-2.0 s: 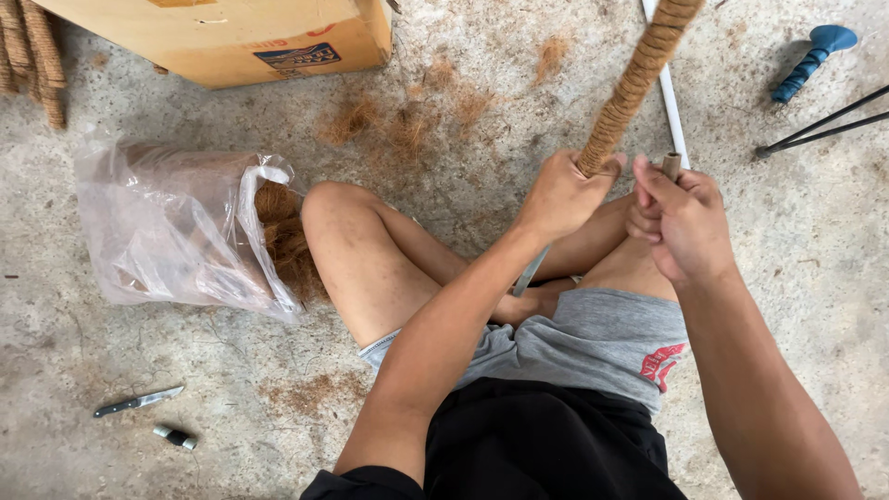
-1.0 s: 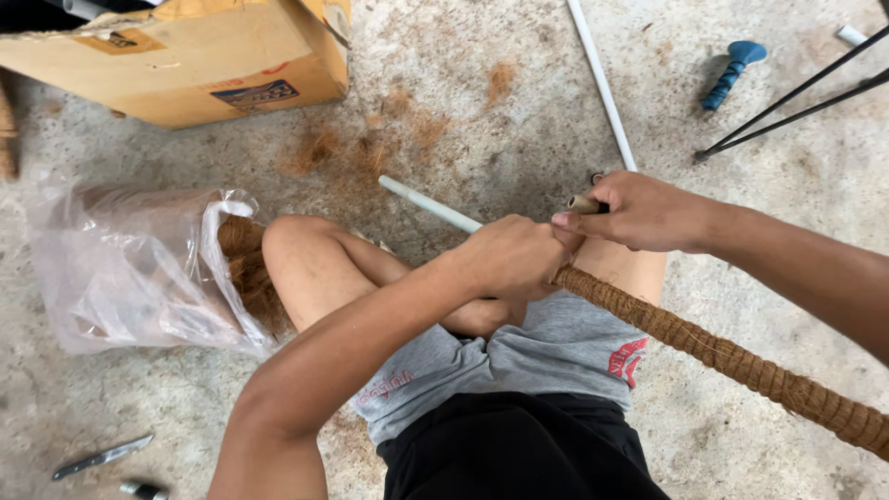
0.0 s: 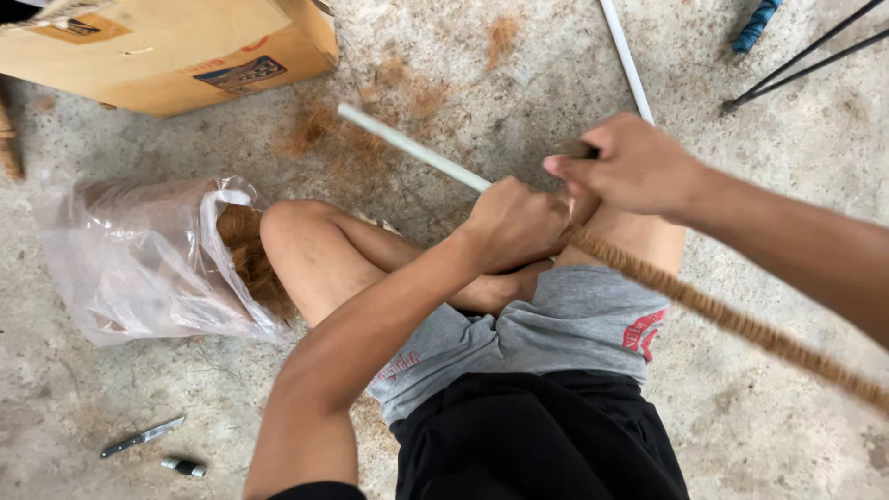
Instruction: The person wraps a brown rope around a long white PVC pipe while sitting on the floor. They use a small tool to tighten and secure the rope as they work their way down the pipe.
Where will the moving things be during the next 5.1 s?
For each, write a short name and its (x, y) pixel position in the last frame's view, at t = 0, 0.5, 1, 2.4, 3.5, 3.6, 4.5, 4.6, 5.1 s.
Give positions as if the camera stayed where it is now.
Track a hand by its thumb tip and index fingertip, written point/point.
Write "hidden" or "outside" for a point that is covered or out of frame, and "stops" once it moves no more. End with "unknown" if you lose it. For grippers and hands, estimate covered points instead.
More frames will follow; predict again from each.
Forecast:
PVC pipe wrapped in brown fiber: (639, 271) (608, 111) (566, 96) (518, 59) (654, 195) (654, 244) (645, 244) (638, 223) (664, 70)
small cardboard spool of black thread: (583, 151) (516, 205) (525, 218) (542, 219) (593, 150) (593, 155) (603, 121) (588, 128) (537, 151)
left hand: (555, 222)/(545, 213) (585, 179)/(564, 190) (572, 144)/(551, 182) (538, 112)/(527, 159) (571, 229)/(547, 236) (563, 245)/(549, 246) (562, 190)/(545, 194) (570, 192)/(555, 199) (602, 138)/(596, 127)
right hand: (548, 168)/(583, 196) (519, 213)/(524, 200) (525, 224)/(527, 209) (534, 217)/(540, 215) (566, 170)/(580, 169) (565, 184)/(586, 189) (567, 142)/(592, 156) (558, 146)/(584, 163) (543, 155)/(568, 142)

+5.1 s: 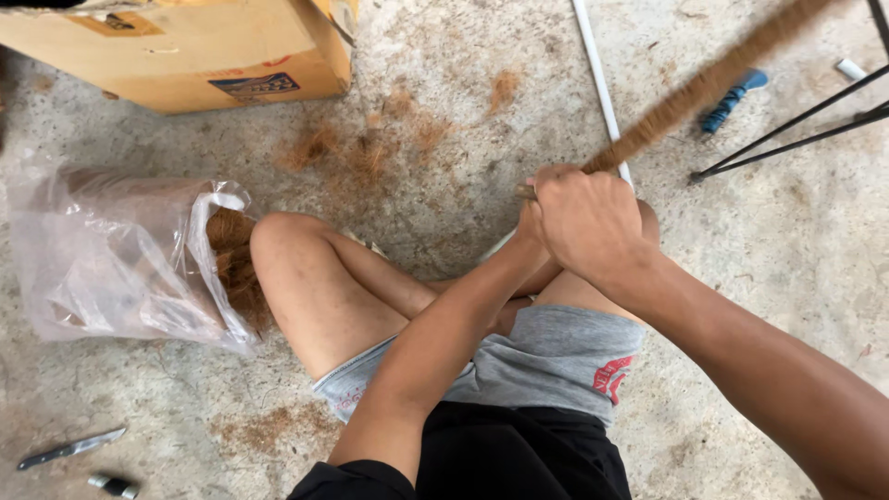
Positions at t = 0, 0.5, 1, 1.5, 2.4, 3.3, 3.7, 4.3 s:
PVC pipe wrapped in brown fiber: (642, 133) (630, 22) outside (692, 52) (715, 123) (598, 285) (575, 270) (446, 165)
small cardboard spool of black thread: (528, 192) (540, 162) (568, 150) (589, 195) (723, 154) (578, 184) (565, 173) (556, 192)
left hand: (585, 187)/(580, 177) (557, 139)/(597, 133) (629, 117)/(616, 139) (647, 110)/(613, 151) (679, 185)/(622, 213) (518, 233)/(510, 225) (504, 209)/(513, 204) (531, 210)/(514, 210)
right hand: (533, 196)/(556, 187) (546, 177)/(573, 146) (572, 169)/(579, 157) (576, 186)/(602, 202) (693, 144)/(693, 167) (545, 194)/(581, 216) (531, 182)/(556, 208) (543, 202)/(563, 210)

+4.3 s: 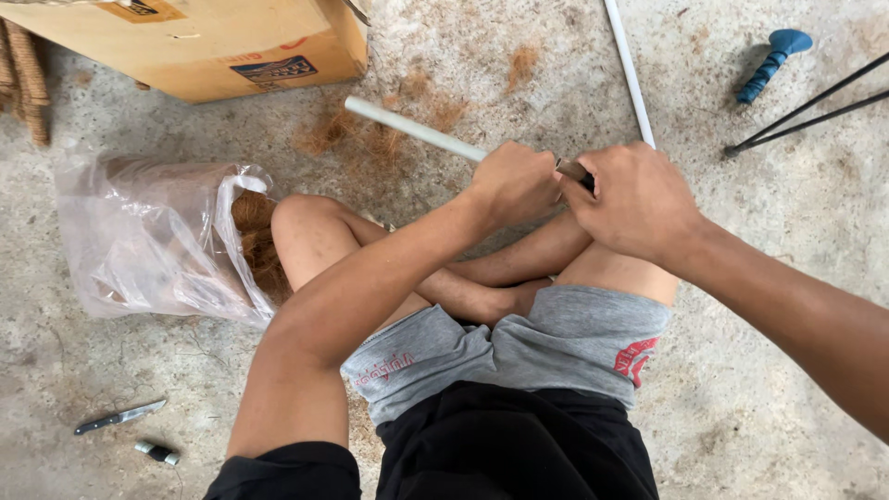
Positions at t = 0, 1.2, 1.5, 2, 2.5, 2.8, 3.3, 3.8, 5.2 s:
PVC pipe wrapped in brown fiber: (465, 150) (672, 134) (702, 243) (593, 298) (688, 124) (679, 102) (675, 120) (679, 153) (690, 156)
small cardboard spool of black thread: (576, 174) (706, 194) (643, 188) (621, 222) (598, 211) (615, 222) (634, 188) (600, 179) (613, 176)
left hand: (552, 195)/(534, 195) (646, 194)/(611, 223) (626, 256)/(606, 257) (551, 239)/(535, 232) (610, 203)/(598, 204) (604, 180)/(592, 212) (595, 172)/(589, 210) (589, 177)/(609, 203) (610, 171)/(616, 191)
right hand: (564, 184)/(585, 193) (678, 190)/(684, 229) (620, 201)/(629, 226) (590, 232)/(597, 243) (595, 212)/(601, 207) (595, 211)/(599, 226) (639, 176)/(633, 186) (616, 153)/(607, 172) (626, 161)/(640, 157)

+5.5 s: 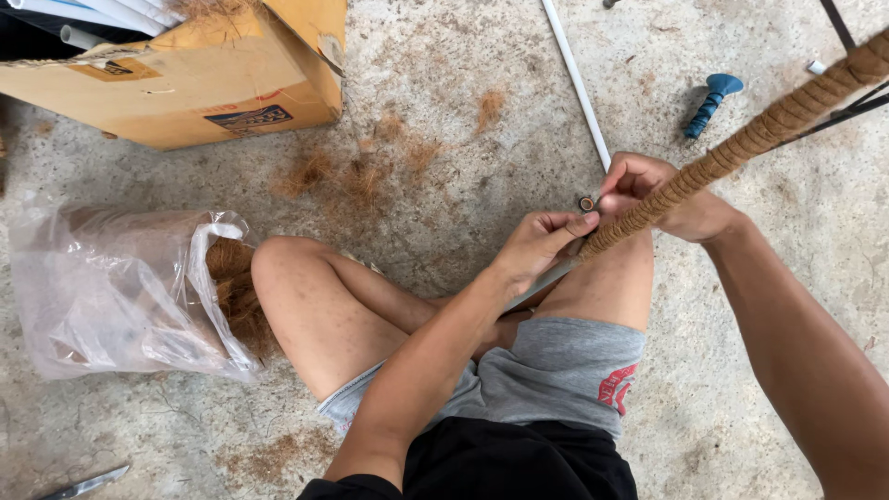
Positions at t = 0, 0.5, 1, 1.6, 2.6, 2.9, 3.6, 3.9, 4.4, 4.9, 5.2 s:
PVC pipe wrapped in brown fiber: (656, 206) (637, 165) (611, 155) (599, 152) (608, 142) (604, 144) (611, 145) (622, 149) (611, 148) (593, 149) (561, 127)
small cardboard spool of black thread: (581, 229) (556, 209) (552, 203) (536, 224) (532, 230) (527, 223) (539, 218) (527, 230) (490, 218) (417, 254) (411, 245)
left hand: (591, 217)/(598, 228) (570, 213)/(566, 222) (556, 208)/(557, 196) (555, 200)/(535, 226) (553, 213)/(528, 250) (551, 214)/(521, 253) (554, 225)/(522, 240) (540, 231)/(507, 246) (512, 212)/(514, 224) (439, 238)/(446, 271) (430, 232)/(439, 253)
right hand: (603, 204)/(602, 198) (597, 183)/(601, 182) (579, 157)/(588, 166) (573, 149)/(580, 163) (572, 160)/(579, 162) (569, 160)/(576, 167) (579, 154)/(584, 161) (593, 147)/(599, 151) (583, 152)/(588, 155) (561, 157)/(570, 163) (530, 142)/(540, 157)

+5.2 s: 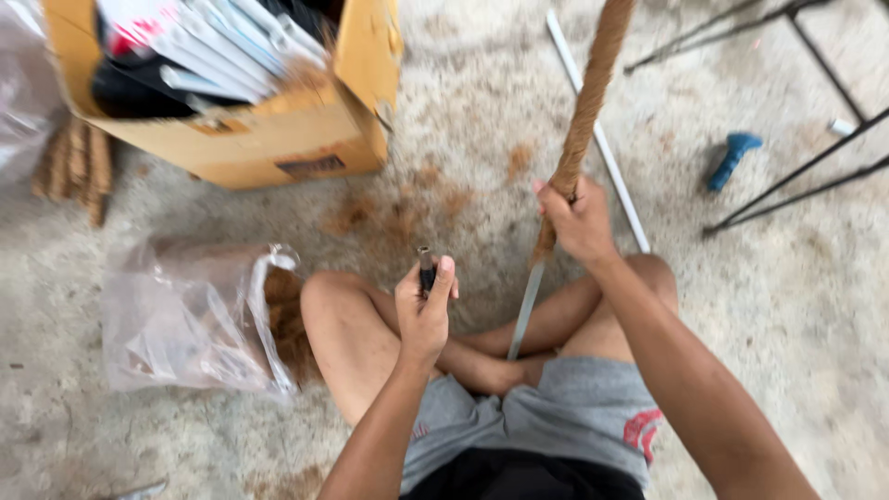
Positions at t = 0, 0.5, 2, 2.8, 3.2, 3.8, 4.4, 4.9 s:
PVC pipe wrapped in brown fiber: (567, 174) (530, 158) (498, 230) (498, 230) (498, 230) (494, 203) (484, 193) (465, 211)
small cardboard spool of black thread: (426, 274) (422, 258) (493, 270) (567, 252) (543, 254) (505, 271) (500, 295) (497, 318)
left hand: (444, 263)/(451, 282) (442, 238)/(448, 255) (511, 260)/(501, 245) (571, 419)/(550, 375) (573, 420)/(543, 381) (563, 398)/(551, 408) (498, 196)/(484, 200) (464, 17)/(450, 46)
right hand: (538, 186)/(548, 200) (511, 163)/(517, 182) (544, 251)/(538, 250) (558, 262)/(558, 257) (521, 255)/(532, 258) (482, 279)/(488, 282) (476, 303)/(474, 300) (477, 325)/(473, 323)

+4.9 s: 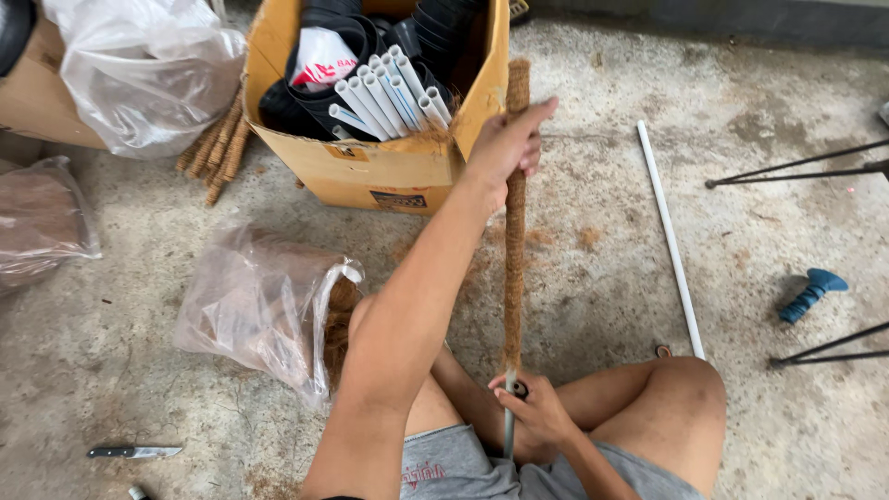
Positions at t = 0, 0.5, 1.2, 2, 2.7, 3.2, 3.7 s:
PVC pipe wrapped in brown fiber: (514, 278) (520, 289) (507, 287) (504, 250) (554, 228) (545, 232) (546, 238)
small cardboard spool of black thread: (520, 390) (514, 404) (511, 391) (532, 350) (563, 288) (542, 319) (544, 328)
left hand: (558, 107)/(539, 129) (597, 84)/(566, 139) (546, 86)/(533, 111) (396, 128)/(410, 122) (553, 345)/(554, 356) (533, 356)/(525, 345) (534, 355)/(533, 353)
right hand: (497, 392)/(493, 388) (493, 407)/(490, 402) (489, 394)/(489, 389) (507, 344)/(511, 349) (545, 277)/(547, 297) (521, 315)/(527, 323) (529, 315)/(526, 335)

